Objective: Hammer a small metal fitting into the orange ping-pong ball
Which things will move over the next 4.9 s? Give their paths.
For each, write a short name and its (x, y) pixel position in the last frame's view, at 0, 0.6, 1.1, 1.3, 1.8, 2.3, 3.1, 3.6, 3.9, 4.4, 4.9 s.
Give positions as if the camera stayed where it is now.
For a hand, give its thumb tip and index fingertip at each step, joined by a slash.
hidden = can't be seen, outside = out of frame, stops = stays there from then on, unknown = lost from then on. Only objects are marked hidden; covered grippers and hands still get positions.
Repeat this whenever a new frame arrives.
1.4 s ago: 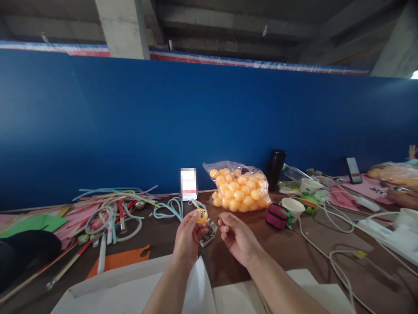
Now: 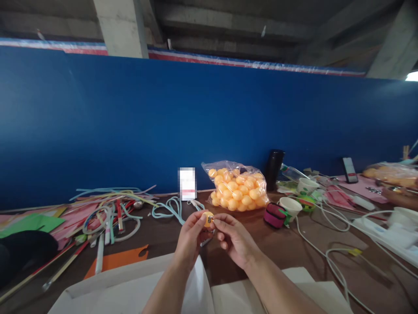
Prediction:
orange ping-pong ball: (208, 219) (208, 219) (208, 220) (208, 220) (209, 220) (209, 220) (209, 221) (209, 221) (209, 221) (209, 219) (198, 215)
small hammer with wooden handle: (257, 290) (257, 290) (257, 290) (257, 290) (257, 290) (257, 290) (257, 290) (257, 290) (257, 290) (257, 290) (243, 246)
small metal tack: (211, 220) (211, 220) (211, 220) (212, 221) (212, 221) (212, 222) (212, 222) (212, 223) (212, 224) (212, 220) (200, 213)
left hand: (205, 215)/(208, 213) (206, 216)/(209, 213) (206, 216)/(209, 213) (206, 216)/(209, 214) (206, 216)/(210, 214) (207, 216)/(211, 214) (207, 216)/(211, 215) (208, 217)/(211, 215) (209, 217)/(211, 215) (206, 215)/(209, 213) (195, 212)/(196, 211)
right hand: (215, 220)/(215, 219) (216, 220)/(216, 221) (215, 221)/(217, 222) (215, 221)/(217, 222) (216, 222)/(217, 223) (216, 222)/(218, 223) (216, 222)/(218, 223) (214, 222)/(217, 224) (215, 221)/(217, 224) (217, 218)/(219, 221) (238, 246)/(237, 245)

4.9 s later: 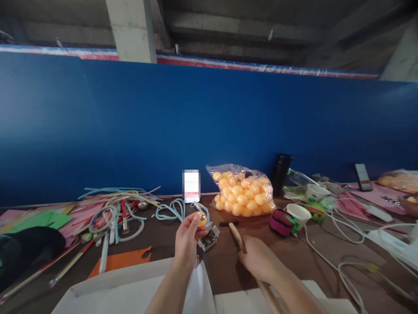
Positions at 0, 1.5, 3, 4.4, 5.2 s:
small hammer with wooden handle: (247, 254) (228, 247) (230, 247) (227, 251) (232, 247)
right hand: (242, 253)/(241, 252) (225, 253)/(221, 255) (226, 249)/(220, 258) (223, 250)/(219, 261) (227, 245)/(221, 255)

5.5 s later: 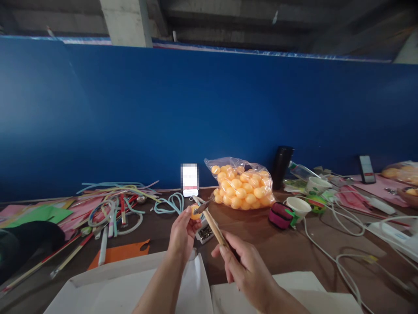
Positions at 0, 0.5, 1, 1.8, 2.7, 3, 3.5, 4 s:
small hammer with wooden handle: (223, 245) (224, 246) (226, 244) (222, 246) (229, 241) (239, 241) (239, 250) (239, 249)
right hand: (221, 244)/(215, 249) (220, 245)/(215, 252) (223, 244)/(216, 250) (219, 245)/(214, 251) (223, 238)/(217, 238) (232, 232)/(229, 219) (234, 243)/(230, 232) (235, 244)/(231, 231)

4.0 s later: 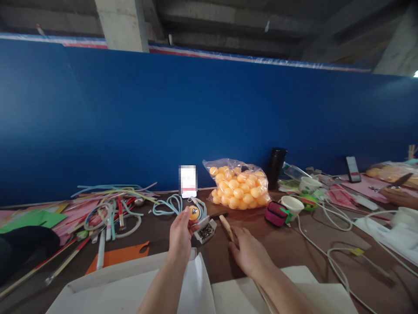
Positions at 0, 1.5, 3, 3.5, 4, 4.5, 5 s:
small hammer with wooden handle: (238, 248) (240, 267) stops
small metal tack: hidden hidden hidden hidden (212, 213) (218, 219) (217, 220)
right hand: (234, 243)/(230, 231) (205, 230)/(203, 231) (205, 229)/(205, 232) (206, 227)/(204, 231) (214, 211)/(213, 212) (220, 215)/(220, 218) (224, 230)/(224, 219)

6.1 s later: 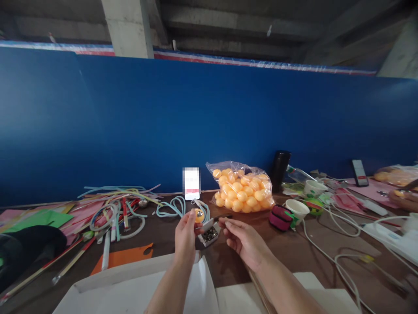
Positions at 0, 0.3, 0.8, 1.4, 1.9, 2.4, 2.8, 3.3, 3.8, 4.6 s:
orange ping-pong ball: (198, 215) (199, 215) (207, 219) (213, 222) (216, 223) stops
small metal tack: (200, 214) (201, 214) (209, 217) (215, 221) (217, 224) stops
left hand: (194, 209)/(197, 211) (196, 210)/(198, 211) (204, 212)/(208, 212) (210, 216)/(215, 214) (212, 218)/(218, 213) stops
right hand: (225, 223)/(222, 218) (226, 220)/(228, 223) (221, 225)/(220, 224) (224, 223)/(225, 225) (225, 222)/(223, 224) (223, 223)/(223, 224) (224, 223)/(223, 225) (224, 224)/(223, 226) stops

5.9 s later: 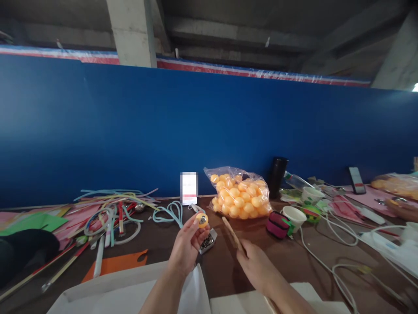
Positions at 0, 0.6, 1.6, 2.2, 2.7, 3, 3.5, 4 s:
small hammer with wooden handle: (242, 252) (229, 244) (230, 245) (225, 250) (228, 248) (227, 252) (228, 251) (230, 249)
right hand: (239, 249)/(234, 252) (229, 251)/(221, 251) (229, 252)/(221, 250) (225, 258)/(221, 268) (228, 253)/(220, 254) (225, 255)/(218, 257) (226, 255)/(218, 255) (229, 252)/(220, 250)

